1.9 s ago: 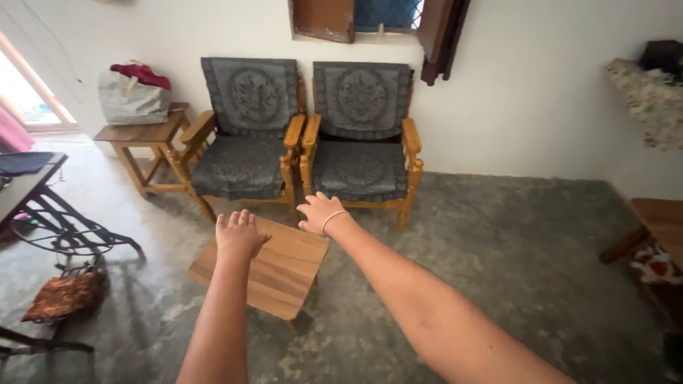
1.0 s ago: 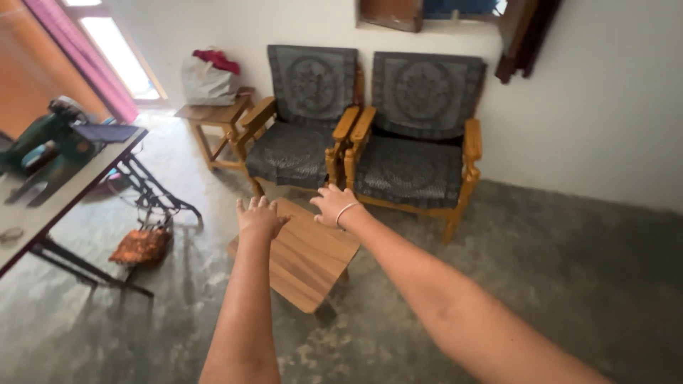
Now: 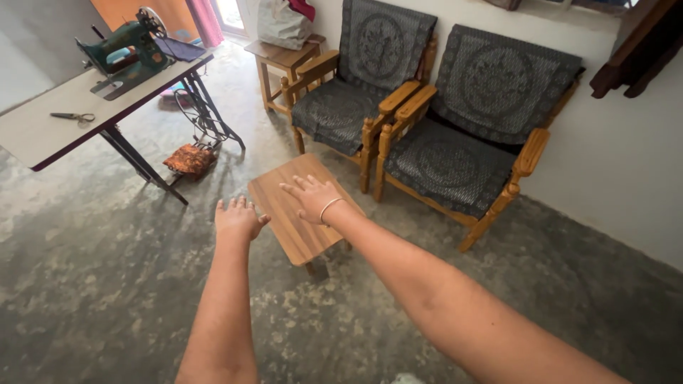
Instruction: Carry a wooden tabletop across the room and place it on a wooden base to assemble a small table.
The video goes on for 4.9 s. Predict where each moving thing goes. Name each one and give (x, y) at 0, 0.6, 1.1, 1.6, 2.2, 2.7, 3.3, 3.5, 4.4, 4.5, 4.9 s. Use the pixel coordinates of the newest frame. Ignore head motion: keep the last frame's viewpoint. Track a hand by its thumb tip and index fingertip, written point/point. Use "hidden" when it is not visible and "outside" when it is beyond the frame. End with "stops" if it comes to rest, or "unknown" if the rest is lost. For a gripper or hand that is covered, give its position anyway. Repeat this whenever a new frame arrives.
left hand: (269, 218)/(251, 201) (289, 215)/(268, 202) (300, 239)/(277, 233) (307, 252)/(286, 240) (318, 263)/(294, 256) (326, 276)/(302, 257) (312, 274)/(301, 257) (314, 274)/(305, 254) (317, 272)/(305, 253) stops
right hand: (301, 215)/(282, 183) (323, 206)/(303, 172) (336, 212)/(314, 187) (333, 228)/(315, 213) (341, 249)/(319, 230) (334, 266)/(315, 249) (322, 269)/(313, 256) (321, 269)/(313, 258) (320, 273)/(309, 261) stops

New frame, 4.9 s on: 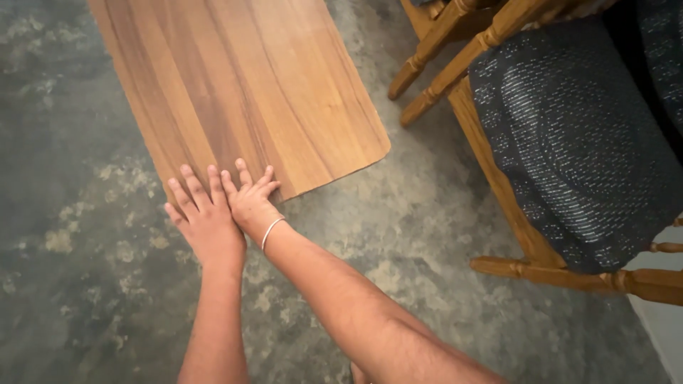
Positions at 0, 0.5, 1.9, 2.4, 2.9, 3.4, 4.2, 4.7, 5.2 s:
left hand: (227, 204)/(210, 166) (227, 204)/(216, 167) (303, 173)/(310, 137) (299, 179)/(312, 143) (325, 188)/(310, 145) (332, 141)/(322, 87) (288, 123)/outside (268, 27)/outside (397, 115)/outside
right hand: (238, 195)/(227, 169) (242, 199)/(232, 171) (320, 164)/(314, 137) (323, 169)/(316, 142) (365, 175)/(358, 145) (406, 141)/(397, 94) (489, 110)/outside (466, 34)/outside (466, 130)/(454, 18)

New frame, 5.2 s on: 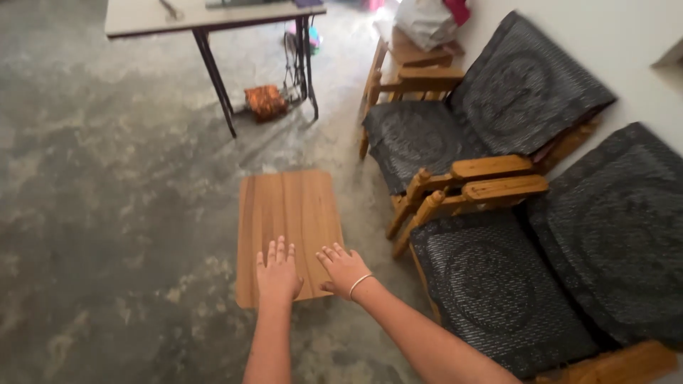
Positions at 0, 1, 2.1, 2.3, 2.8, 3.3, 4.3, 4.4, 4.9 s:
left hand: (300, 279)/(290, 243) (281, 329)/(281, 306) (282, 326)/(285, 304) (280, 324)/(284, 300) (282, 320)/(285, 299) (281, 326)/(285, 302) (254, 277)/(241, 248) (246, 264)/(233, 231) (216, 244)/(206, 208)
right hand: (321, 287)/(319, 252) (316, 322)/(305, 296) (306, 319)/(303, 304) (303, 315)/(301, 299) (304, 311)/(301, 296) (305, 313)/(301, 297) (313, 274)/(299, 243) (308, 262)/(293, 231) (313, 199)/(295, 175)

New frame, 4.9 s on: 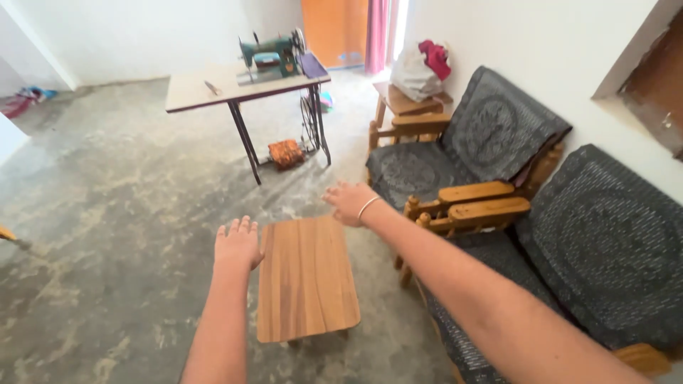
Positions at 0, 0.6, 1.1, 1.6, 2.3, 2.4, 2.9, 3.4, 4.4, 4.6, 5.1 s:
left hand: (259, 250)/(253, 222) (263, 227)/(253, 192) (221, 234)/(198, 199) (124, 260)/(92, 228) outside outside outside outside (87, 165)/(91, 137) (108, 177)/(115, 149) (166, 220)/(184, 189)
right hand: (338, 215)/(324, 196) (310, 199)/(306, 181) (249, 206)/(242, 185) (177, 222)/(169, 202) (39, 319)/(29, 295) (26, 325)/(16, 303) (4, 296)/outside (59, 211)/(43, 192) (104, 166)/(106, 150) (119, 179)/(126, 161) (176, 232)/(193, 208)

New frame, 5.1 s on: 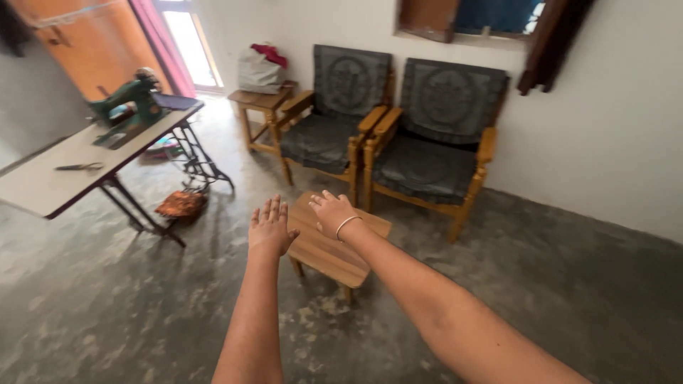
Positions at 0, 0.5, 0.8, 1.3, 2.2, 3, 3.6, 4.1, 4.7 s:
left hand: (298, 231)/(284, 201) (392, 214)/(383, 185) (458, 207)/(454, 178) (551, 218)/(551, 191) outside outside outside outside outside
right hand: (320, 226)/(312, 202) (413, 212)/(409, 189) (488, 212)/(489, 189) (582, 235)/(592, 211) outside outside outside outside outside

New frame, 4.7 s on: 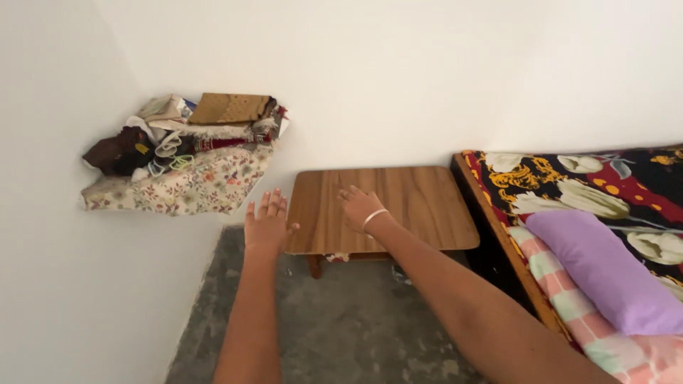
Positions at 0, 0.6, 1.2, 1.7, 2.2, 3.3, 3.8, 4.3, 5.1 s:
left hand: (297, 225)/(282, 196) (267, 212)/(258, 187) (267, 215)/(260, 194) (258, 219)/(260, 196) (264, 225)/(271, 206) (296, 282)/(302, 259) (301, 282)/(306, 258) (310, 286)/(309, 261) (309, 273)/(312, 256)
right hand: (349, 216)/(340, 197) (317, 213)/(316, 190) (307, 212)/(305, 193) (302, 219)/(302, 200) (289, 225)/(291, 208) (320, 275)/(320, 250) (320, 281)/(319, 256) (309, 291)/(317, 258) (318, 274)/(318, 258)

